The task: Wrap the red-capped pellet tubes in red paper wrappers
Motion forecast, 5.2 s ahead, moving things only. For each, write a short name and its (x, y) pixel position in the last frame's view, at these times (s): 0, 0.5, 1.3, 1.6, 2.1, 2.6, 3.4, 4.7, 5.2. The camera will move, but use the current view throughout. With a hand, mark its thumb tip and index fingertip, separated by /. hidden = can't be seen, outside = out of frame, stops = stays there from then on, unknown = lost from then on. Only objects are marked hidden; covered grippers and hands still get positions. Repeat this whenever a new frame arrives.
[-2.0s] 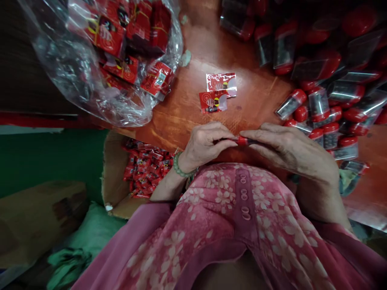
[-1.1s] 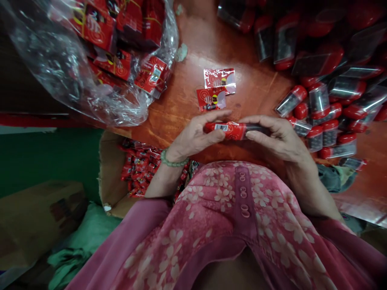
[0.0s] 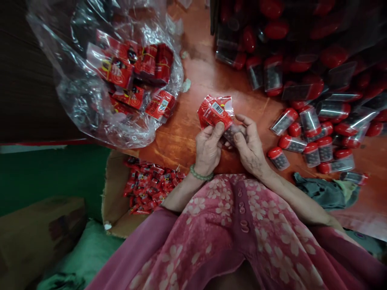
red-capped pellet tube: (231, 133) (235, 130) (230, 130) (232, 125) (229, 123) (230, 124) hidden hidden hidden
red printed wrapper: (216, 114) (214, 106) (208, 109) (218, 112) (221, 114) (228, 123) hidden hidden hidden
red-capped pellet tube: (278, 159) (278, 159) (278, 159) (278, 159) (278, 159) (278, 159) (283, 154) (261, 126) (262, 130)
red printed wrapper: (203, 118) (203, 118) (203, 118) (203, 118) (203, 118) (203, 118) (203, 118) (226, 133) (231, 144)
left hand: (225, 121)/(227, 131) (225, 117)/(227, 123) (224, 118)/(229, 122) (233, 123)/(230, 137) (230, 116)/(239, 124) (238, 128)/(236, 144) (146, 199)/(137, 204) (236, 132)/(234, 132) (236, 140)/(234, 144)
right hand: (234, 130)/(233, 121) (233, 137)/(234, 129) (229, 138)/(228, 129) (233, 132)/(232, 128) (228, 135)/(239, 125) (233, 139)/(246, 134) (271, 162)/(273, 154) (238, 138)/(244, 130) (237, 138)/(248, 132)

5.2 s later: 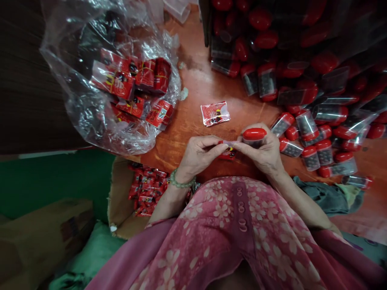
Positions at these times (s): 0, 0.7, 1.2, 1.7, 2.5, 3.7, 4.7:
red-capped pellet tube: (254, 138) (265, 134) (254, 158) (245, 159) (248, 157) (242, 137) (245, 139)
red printed wrapper: (226, 150) (231, 148) (234, 154) (235, 157) (234, 156) (223, 126) (221, 126)
left hand: (231, 146)/(230, 150) (238, 155)/(232, 148) (242, 163)/(239, 155) (242, 160)/(238, 159) (241, 161)/(240, 163) (230, 132)/(232, 139) (235, 137)/(236, 137)
right hand: (231, 145)/(243, 138) (250, 148)/(254, 129) (251, 163)/(240, 154) (248, 160)/(242, 160) (244, 163)/(243, 163) (234, 135)/(235, 130) (244, 134)/(237, 135)

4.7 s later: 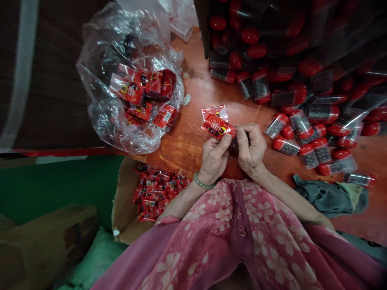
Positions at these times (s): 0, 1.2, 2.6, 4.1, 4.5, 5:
red-capped pellet tube: (239, 134) (228, 132) hidden hidden hidden hidden
red printed wrapper: (220, 126) (210, 117) hidden hidden hidden hidden
red-capped pellet tube: (276, 126) (276, 126) (277, 124) (261, 127) (255, 122) (250, 131)
red printed wrapper: (215, 113) (215, 113) (215, 113) (213, 109) (218, 119) (225, 133)
left hand: (231, 133)/(233, 135) (220, 124)/(225, 123) unknown
right hand: (240, 131)/(234, 133) (227, 141)/(227, 131) (268, 138)/(268, 130) (259, 125)/(260, 116) (254, 126)/(256, 105) (245, 138)/(246, 119)

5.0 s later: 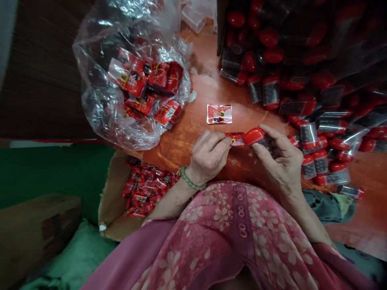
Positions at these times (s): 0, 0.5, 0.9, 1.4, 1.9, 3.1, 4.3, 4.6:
red-capped pellet tube: (260, 139) (265, 148) (255, 148) (251, 157) (248, 159) (248, 152) (249, 148) (245, 152)
red printed wrapper: (235, 139) (235, 145) (231, 150) (233, 156) (232, 158) (232, 144) (232, 137) (230, 134)
left hand: (229, 141)/(233, 142) (234, 146)/(231, 146) (240, 154)/(234, 152) (238, 157)/(236, 158) (238, 159)/(236, 162) (243, 149)/(238, 148) (239, 143)/(234, 141) (238, 141)/(232, 139)
right hand: (253, 146)/(256, 126) (257, 153)/(253, 136) (252, 156)/(243, 142) (250, 163)/(239, 156) (247, 165)/(235, 158) (247, 148)/(242, 143) (242, 147)/(240, 136) (240, 155)/(237, 145)

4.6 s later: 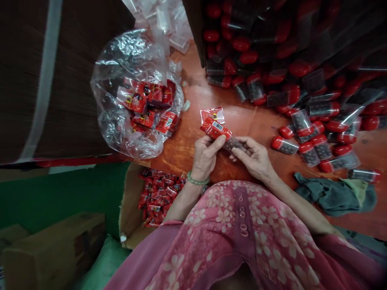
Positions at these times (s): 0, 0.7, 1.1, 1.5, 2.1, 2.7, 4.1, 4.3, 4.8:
red-capped pellet tube: (234, 144) (232, 139) (231, 137) (229, 141) (219, 149) (192, 174) (149, 203) hidden hidden
red printed wrapper: (216, 130) (218, 125) (220, 129) (225, 135) (219, 150) (193, 177) (149, 206) hidden hidden
left hand: (227, 136)/(225, 136) (233, 133)/(237, 134) (225, 127)/(233, 131) (229, 132)/(236, 137) (225, 150)/(231, 149) (199, 179)/(200, 174) (161, 199)/(153, 203) (161, 184)/(155, 181) (212, 130)/(221, 122)
right hand: (232, 149)/(231, 141) (231, 145)/(230, 138) (230, 142)/(235, 134) (231, 154)/(232, 140) (224, 162)/(222, 156) (217, 173)/(207, 155) (223, 139)/(219, 127) (221, 127)/(214, 120) (219, 130)/(216, 130)

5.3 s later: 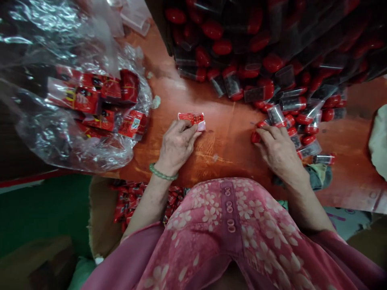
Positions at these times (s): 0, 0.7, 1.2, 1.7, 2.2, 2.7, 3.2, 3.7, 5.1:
red-capped pellet tube: (260, 138) (236, 157) (236, 163) (231, 151) (228, 149) (227, 147) (232, 142) (229, 155) hidden
red printed wrapper: (192, 121) (199, 132) (201, 148) (202, 157) (206, 153) (207, 154) (211, 151) (211, 159) (216, 161)
left hand: (202, 132)/(201, 128) (203, 135)/(201, 137) (205, 152)/(202, 152) (209, 158)/(208, 161) (204, 151)/(204, 160) (211, 153)/(208, 155) (213, 155)/(211, 156) (219, 165)/(219, 158) (223, 163)/(225, 163)
right hand: (258, 142)/(253, 131) (242, 146)/(235, 145) (233, 167)/(237, 163) (226, 158)/(226, 152) (208, 161)/(223, 152) (209, 157)/(220, 149) (218, 154)/(225, 144) (225, 163)/(216, 154) unknown

